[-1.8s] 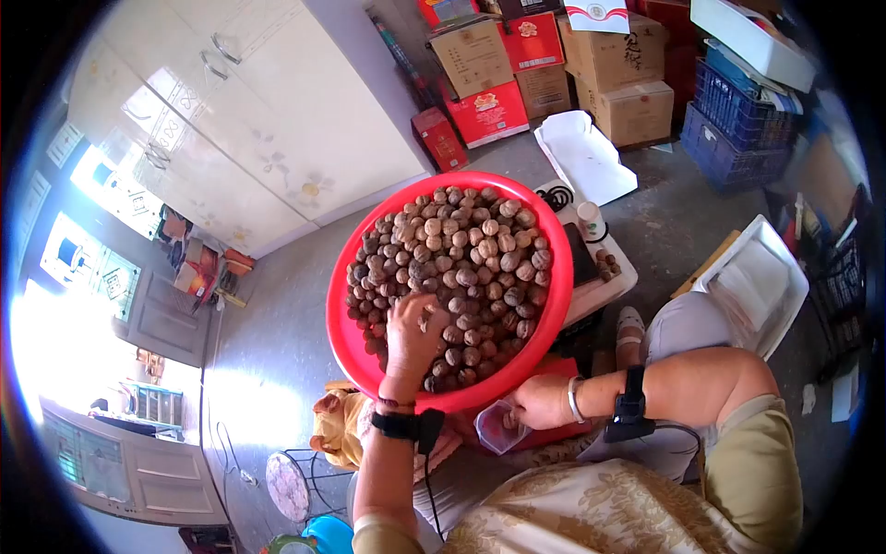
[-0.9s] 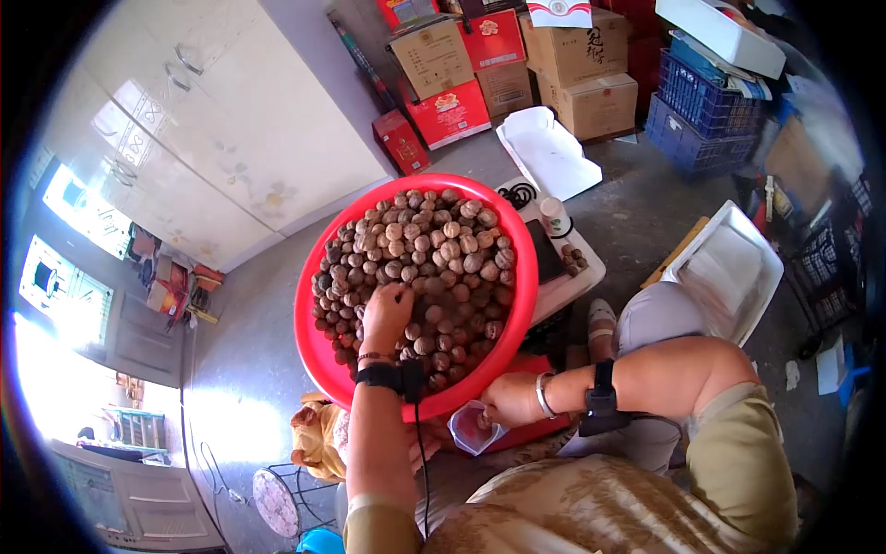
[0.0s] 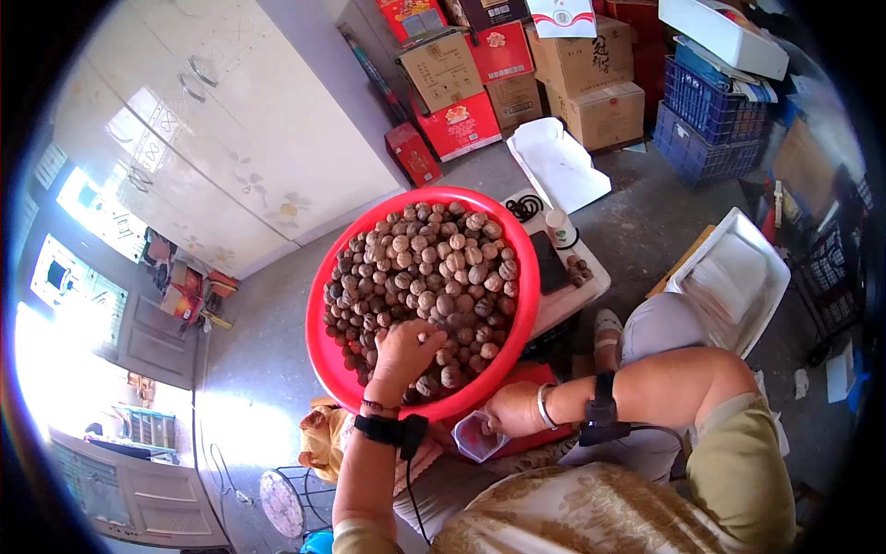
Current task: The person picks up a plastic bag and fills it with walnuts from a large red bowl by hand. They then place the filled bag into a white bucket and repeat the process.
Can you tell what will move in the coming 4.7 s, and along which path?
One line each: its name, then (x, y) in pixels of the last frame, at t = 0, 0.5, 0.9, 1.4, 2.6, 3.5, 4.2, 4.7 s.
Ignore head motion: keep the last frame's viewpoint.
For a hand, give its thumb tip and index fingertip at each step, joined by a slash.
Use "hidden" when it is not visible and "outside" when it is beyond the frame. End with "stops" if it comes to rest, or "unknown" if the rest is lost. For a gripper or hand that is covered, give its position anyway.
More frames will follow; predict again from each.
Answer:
left hand: (441, 334)/(432, 332) (412, 250)/(393, 225) (417, 228)/(406, 220) (423, 257)/(409, 245) (451, 337)/(437, 323) (471, 260)/(452, 245) (460, 280)/(453, 284) (458, 291)/(450, 292)

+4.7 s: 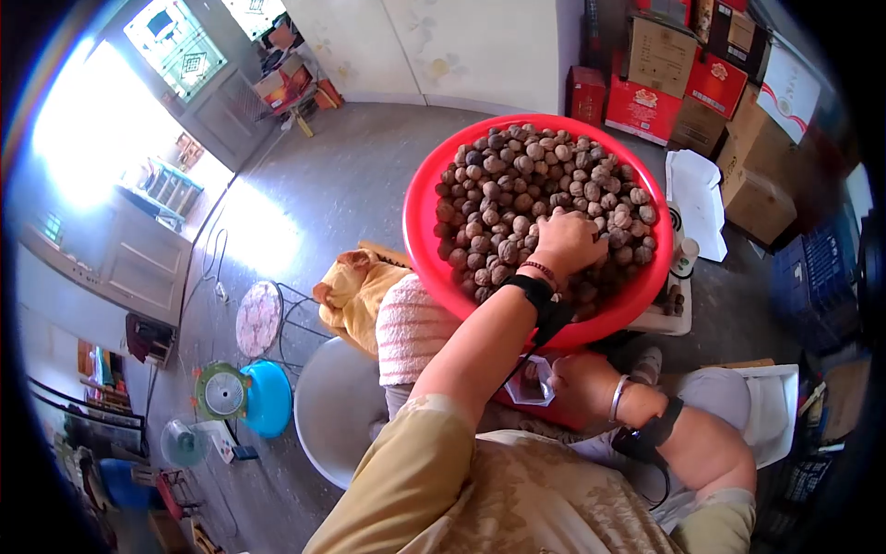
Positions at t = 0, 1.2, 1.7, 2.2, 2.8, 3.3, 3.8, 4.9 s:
left hand: (604, 241)/(591, 235) (602, 242)/(588, 235) (599, 239)/(585, 230) (597, 239)/(585, 233) (595, 246)/(584, 243) (588, 264)/(573, 252) (520, 188)/(506, 147) (517, 196)/(509, 193)
right hand: (549, 381)/(561, 383) (551, 379)/(562, 378) (548, 381)/(542, 371) (547, 383)/(541, 372) (551, 379)/(560, 378) (550, 377)/(561, 378) (551, 381)/(555, 379) (552, 387)/(550, 381)

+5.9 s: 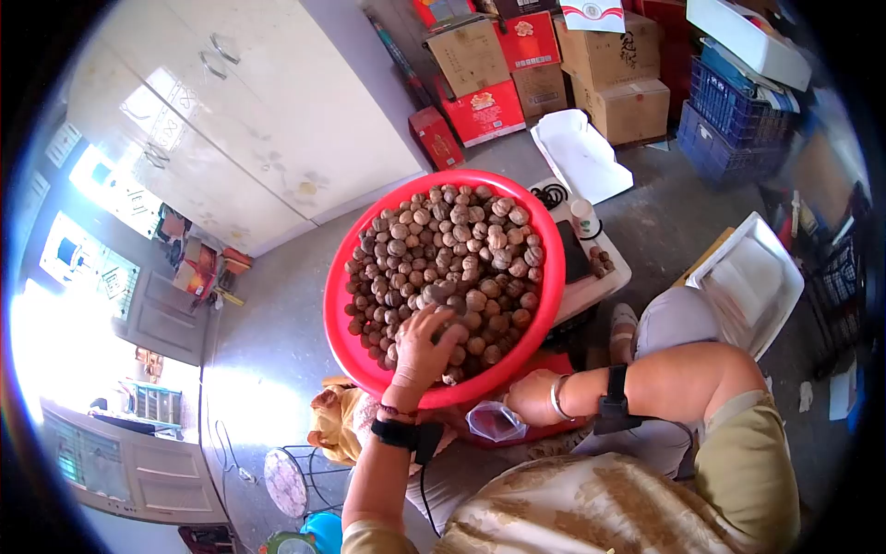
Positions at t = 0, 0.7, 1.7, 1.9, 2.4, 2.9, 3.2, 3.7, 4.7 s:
brown walnut: hidden hidden hidden hidden (432, 296) (433, 355) (465, 404) (496, 418) hidden
left hand: (455, 327)/(446, 309) (407, 254)/(387, 233) (432, 285)/(415, 280) (445, 293)/(425, 287) (438, 303)/(419, 289) (439, 368)/(423, 351) (469, 414)/(454, 394) (475, 419)/(465, 420) (463, 416)/(462, 419)
right hand: (523, 411)/(523, 406) (519, 410)/(523, 406) (517, 411)/(521, 406) (519, 410)/(520, 406) (510, 407)/(513, 399) stops

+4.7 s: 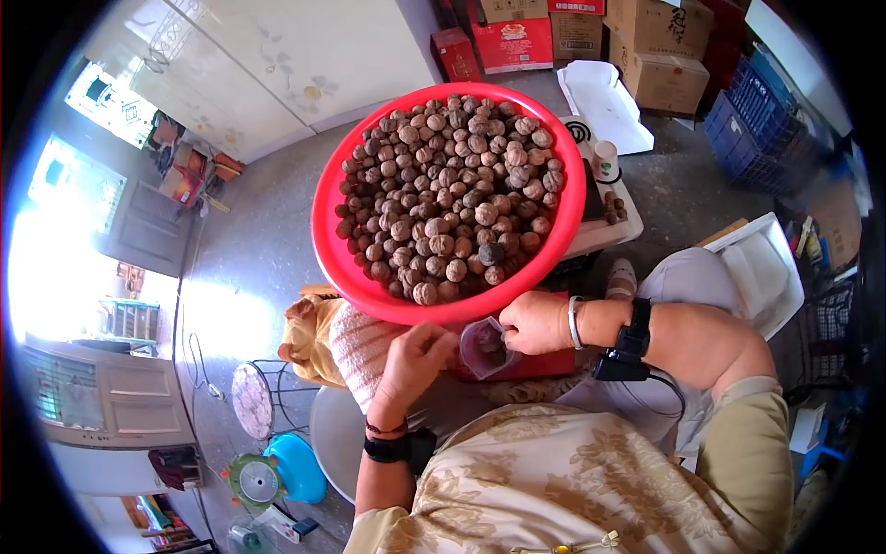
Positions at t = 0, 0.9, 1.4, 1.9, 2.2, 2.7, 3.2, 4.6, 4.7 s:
light brown walnut: (425, 294) (439, 309) (489, 339) hidden hidden hidden hidden hidden hidden
dark walnut: (491, 255) (491, 255) (491, 255) (493, 254) (461, 266) (467, 321) hidden hidden hidden
left hand: (455, 339)/(452, 342) (440, 306)/(434, 308) (470, 328)/(457, 309) (494, 264)/(486, 235) (487, 260)/(472, 248) (469, 328)/(455, 311) (414, 286)/(400, 270) (444, 296)/(430, 290) (445, 292)/(431, 287)

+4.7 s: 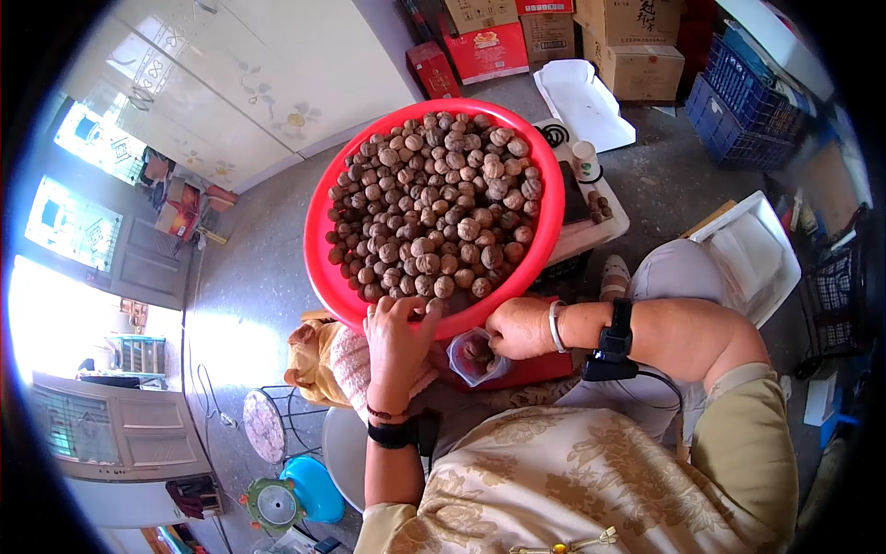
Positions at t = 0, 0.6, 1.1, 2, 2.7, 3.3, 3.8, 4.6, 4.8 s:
small clear plastic bag: (478, 357) (479, 356) (481, 354) (486, 362) (484, 363) (473, 363) (314, 431) (360, 483) (363, 487)
light brown walnut: (436, 306) (434, 313) (461, 351) hidden hidden hidden hidden hidden hidden
left hand: (432, 310)/(419, 306) (431, 313)/(418, 312) (454, 348)/(440, 339) (471, 362)/(469, 358) (469, 361)/(464, 355) (451, 376)/(443, 374) (293, 443)/(292, 448) (346, 490)/(345, 489) (350, 497)/(349, 493)
right hand: (494, 342)/(499, 337) (496, 340)/(496, 333) (496, 340)/(502, 336) (490, 348)/(504, 357) (478, 348)/(492, 358) (472, 350)/(487, 355) (503, 354)/(510, 346) (534, 303)/(535, 296) (542, 296)/(545, 290)

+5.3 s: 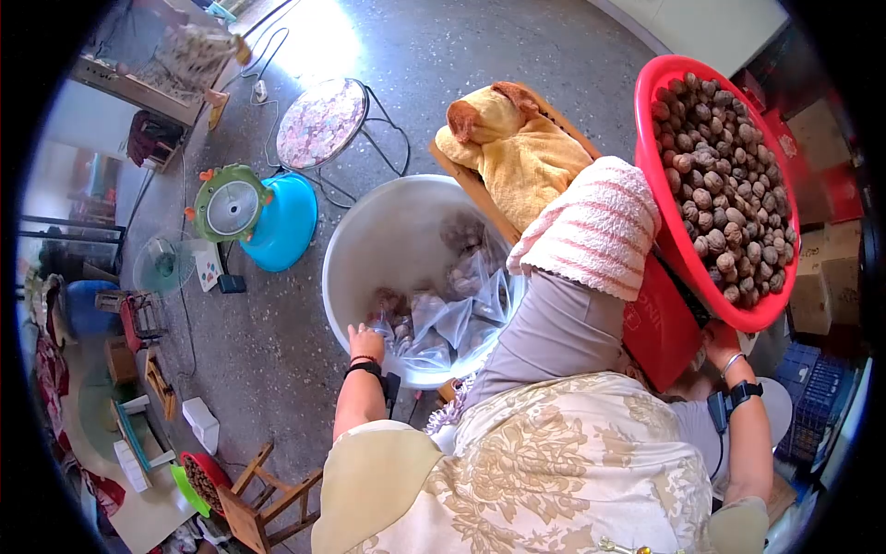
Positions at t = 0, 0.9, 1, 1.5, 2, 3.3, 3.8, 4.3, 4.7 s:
small clear plastic bag: hidden hidden hidden hidden (750, 447) (704, 360) (704, 341) (705, 358) (707, 352)
left hand: (375, 335)/(373, 335) (541, 189)/(541, 177) (601, 193)/(601, 176) (644, 218)/(653, 186) (646, 216)/(648, 185) (713, 348)/(713, 329) (700, 319)/(714, 312) (695, 318)/(709, 311) (743, 288)/(748, 276)
right hand: (706, 328)/(707, 330) (710, 350)/(713, 350) (734, 364)/(736, 363) (770, 443)/(768, 450) (750, 451)/(746, 455) (709, 347)/(700, 349) (721, 353)/(716, 351) (728, 341)/(721, 356) (724, 337)/(720, 340)

